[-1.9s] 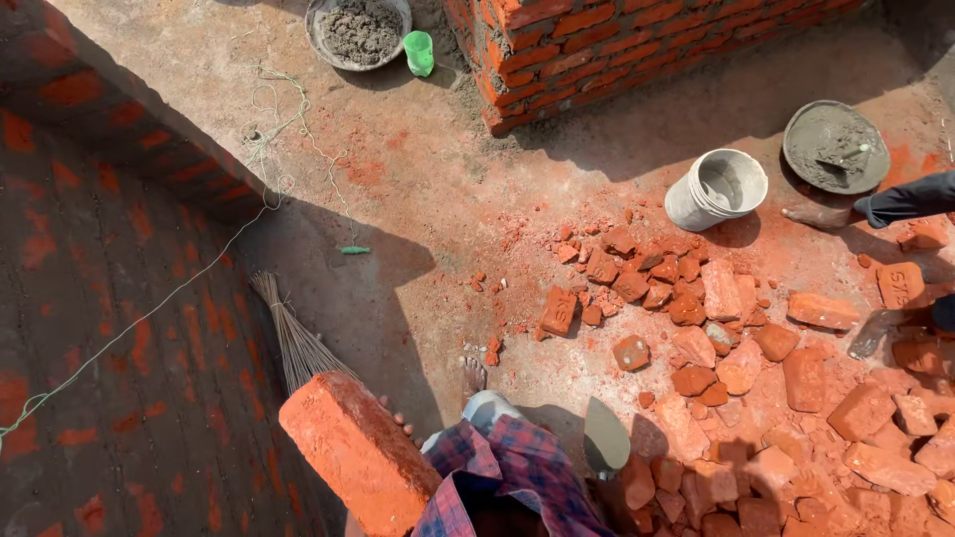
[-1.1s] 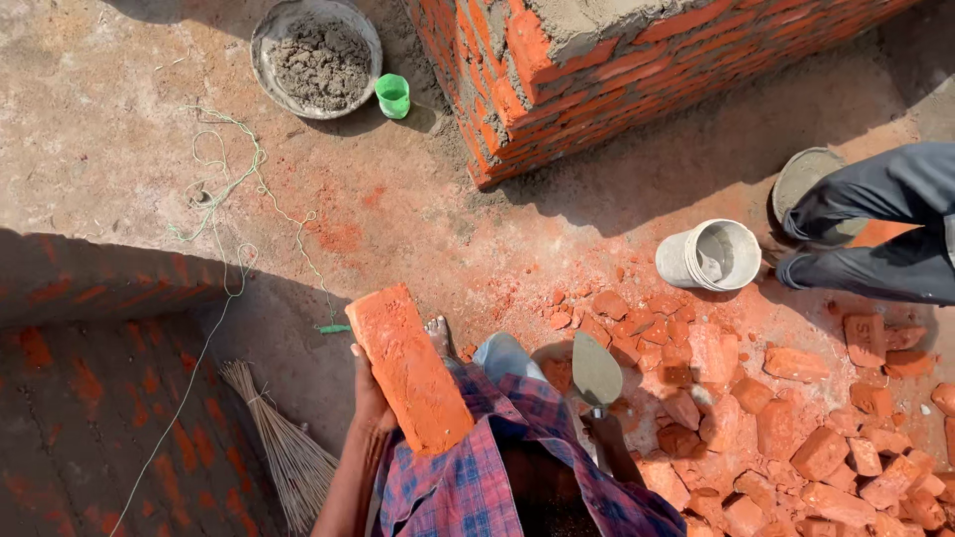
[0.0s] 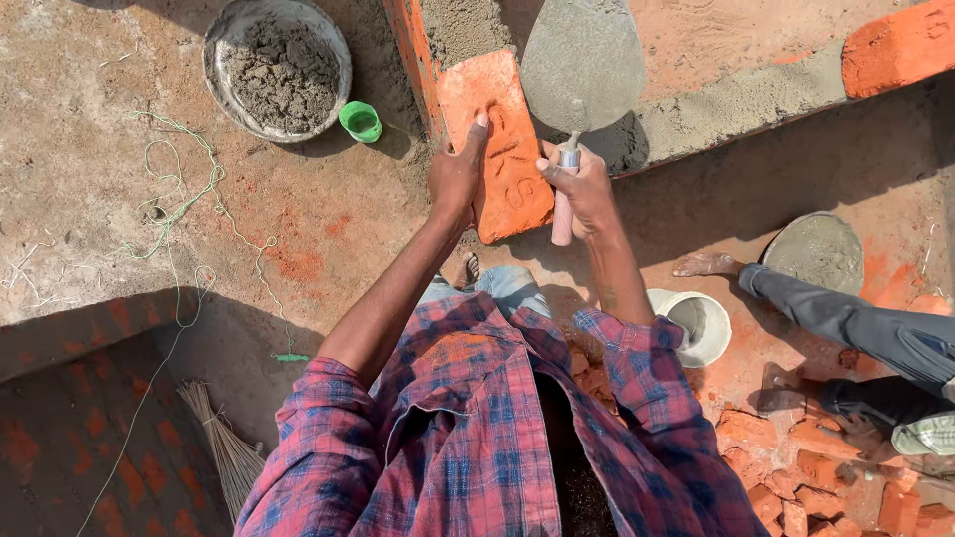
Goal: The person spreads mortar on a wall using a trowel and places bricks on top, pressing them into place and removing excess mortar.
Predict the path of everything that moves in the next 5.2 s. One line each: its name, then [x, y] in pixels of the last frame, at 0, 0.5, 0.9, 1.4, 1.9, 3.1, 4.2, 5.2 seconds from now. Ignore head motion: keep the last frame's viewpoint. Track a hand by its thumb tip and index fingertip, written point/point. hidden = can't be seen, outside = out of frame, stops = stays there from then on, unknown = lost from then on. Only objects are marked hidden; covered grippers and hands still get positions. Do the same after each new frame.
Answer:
steel trowel with pink handle: [580, 82] [571, 51] [568, 47] [663, 138] [678, 116] [563, 60] [567, 159] [566, 174]
whole red brick stamped SKS: [495, 145] [492, 123] [490, 120] [509, 159] [530, 208] [449, 154] [519, 161] [520, 170]
left hand: [483, 120]/[470, 121] [476, 95]/[469, 123] [464, 99]/[469, 117] [491, 190]/[457, 145] [476, 213]/[480, 158] [439, 184]/[442, 182] [496, 138]/[481, 147] [481, 151]/[471, 155]
right hand: [538, 160]/[540, 141] [538, 138]/[548, 130] [541, 130]/[547, 128] [609, 213]/[586, 175] [626, 194]/[612, 167] [538, 120]/[535, 99] [543, 116]/[546, 108] [548, 124]/[557, 106]

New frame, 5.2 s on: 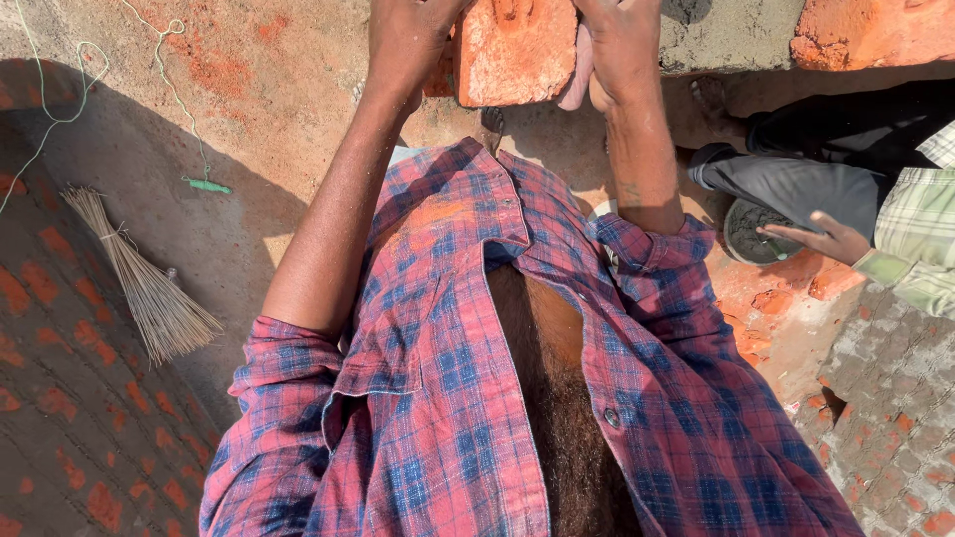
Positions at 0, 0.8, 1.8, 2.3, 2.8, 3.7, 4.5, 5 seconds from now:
steel trowel with pink handle: [576, 72] [590, 46] [593, 54] hidden hidden [604, 32] [438, 34] outside
whole red brick stamped SKS: [515, 45] [515, 38] [519, 39] [520, 64] [523, 61] [506, 35] outside outside
left hand: outside [474, 14]/[471, 3] [495, 18]/[485, 14] [462, 27]/[460, 40] [466, 23]/[457, 15] [490, 27]/outside [222, 79]/[243, 101] outside

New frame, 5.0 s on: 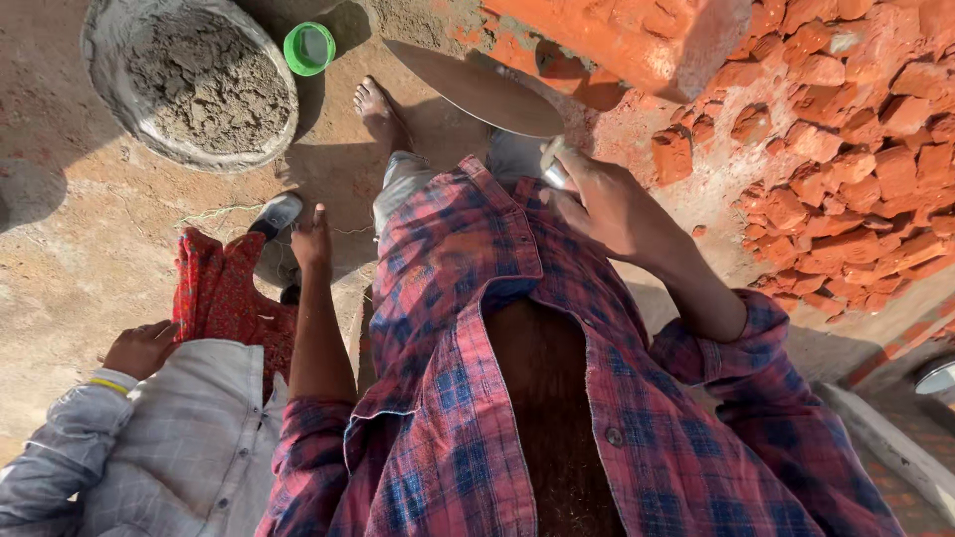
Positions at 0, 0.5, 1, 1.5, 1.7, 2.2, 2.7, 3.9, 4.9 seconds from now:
steel trowel with pink handle: [485, 95] [549, 79] [554, 65] [599, 201] [640, 198] [599, 145] [590, 115] [661, 97] [646, 130]
whole red brick stamped SKS: [634, 37] [634, 37] [634, 37] [634, 37] [634, 37] [598, 1] [610, 2] outside [599, 8]
left hand: [328, 199]/[328, 220] [326, 180]/[329, 182] [290, 174]/[293, 190] [579, 72]/outside [594, 96]/outside [546, 68]/outside [556, 89]/outside [588, 91]/outside [532, 83]/outside
right hand: [544, 195]/[548, 148] [542, 130]/[557, 101] [560, 164]/[581, 143] [589, 273]/[596, 276] [613, 269]/[600, 271] [604, 219]/[571, 204] [603, 191]/[572, 176] [649, 185]/[618, 157] [625, 192]/[586, 169]

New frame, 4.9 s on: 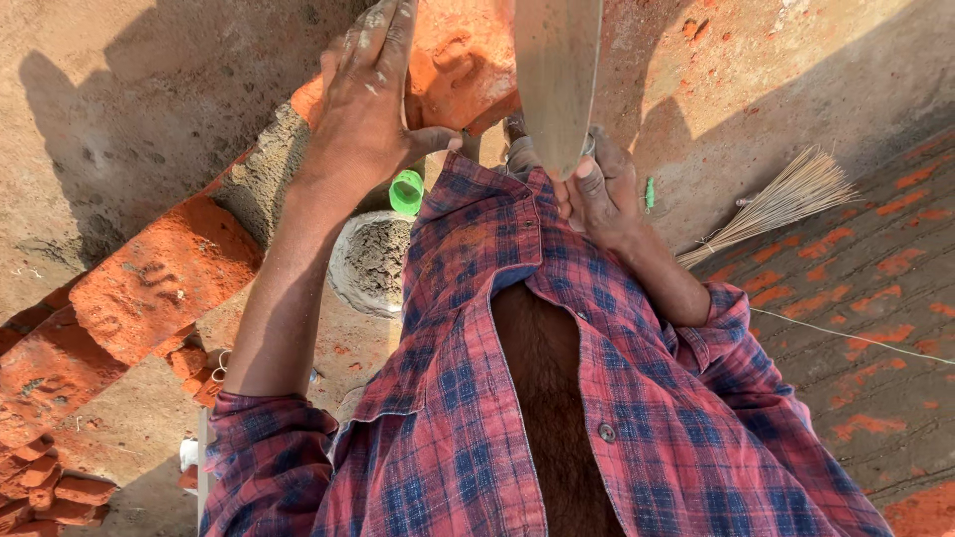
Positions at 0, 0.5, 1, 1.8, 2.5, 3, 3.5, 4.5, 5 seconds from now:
steel trowel with pink handle: [558, 87] [592, 68] [598, 67] [575, 65] [577, 89] [540, 261] [369, 264] [607, 204] [508, 77]
left hand: [457, 155]/[401, 9] [450, 142]/[424, 5] [452, 137]/outside [457, 155]/[422, 8] [445, 113]/[414, 14] [409, 126]/[412, 49] [406, 138]/[422, 60] [427, 158]/[389, 50] [426, 154]/[370, 40]
right hand: [581, 158]/[556, 151] [607, 152]/[578, 149] [612, 150]/[582, 150] [598, 149]/[571, 144] [583, 172]/[565, 164] [596, 278]/[586, 283] [382, 320]/[371, 339] [610, 312]/[576, 297] [501, 203]/[492, 192]

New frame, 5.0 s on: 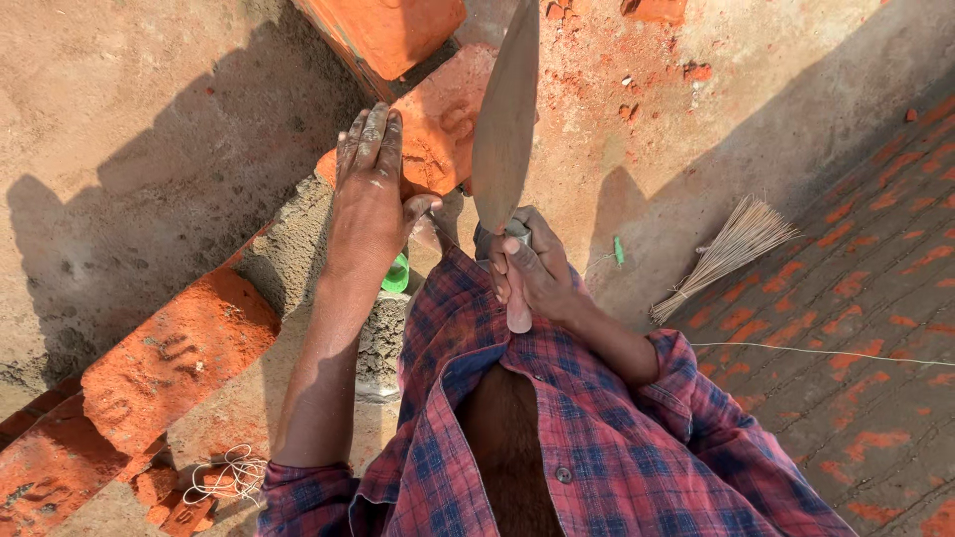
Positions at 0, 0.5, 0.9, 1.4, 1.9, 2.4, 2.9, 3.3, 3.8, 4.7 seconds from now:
steel trowel with pink handle: [506, 134] [645, 156] [726, 181] [758, 151] [834, 81] [879, 23] [881, 106] [850, 100] outside outside
whole red brick stamped SKS: [433, 134] [411, 142] [401, 197] [401, 197] [401, 197] [401, 197] hidden hidden hidden hidden
short broken red brick: [654, 9] [654, 9] [654, 9] [654, 9] [654, 9] [654, 9] [648, 18] [697, 14] outside outside
left hand: [438, 208]/[389, 117] [444, 199]/[398, 119] [608, 185]/[601, 155] [591, 153]/[564, 167] [653, 71]/[625, 82] [701, 36]/[677, 61] outside/[650, 25] [706, 2]/[690, 10] outside outside
right hand: [512, 237]/[501, 231] [635, 216]/[625, 220] [717, 203]/[709, 209] [760, 163]/[751, 171] [832, 105]/[820, 116] [877, 55]/[869, 62] [841, 119]/[834, 128] [860, 94]/[845, 106] outside outside

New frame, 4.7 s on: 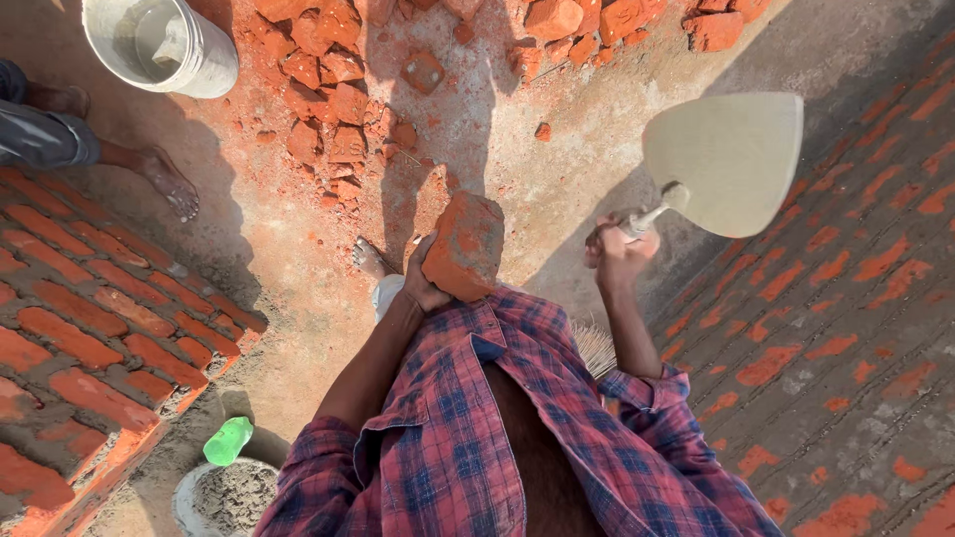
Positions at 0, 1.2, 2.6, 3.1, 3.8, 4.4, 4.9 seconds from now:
steel trowel with pink handle: [713, 170] [455, 197] [527, 193] [600, 210] [523, 227] [235, 254] outside
short broken red brick: [464, 248] [417, 254] [449, 263] [423, 271] [353, 281] [224, 356] [87, 523]
left hand: [434, 232]/[465, 229] [382, 259]/[406, 243] [451, 298]/[414, 226] [432, 300]/[385, 242] [374, 329]/[315, 268] [255, 385]/[182, 370] outside
right hand: [597, 229]/[597, 232] [482, 249]/[497, 257] [508, 270]/[515, 270] [523, 257]/[532, 265] [424, 272]/[434, 270] [293, 313]/[299, 300] [29, 515]/[38, 483]

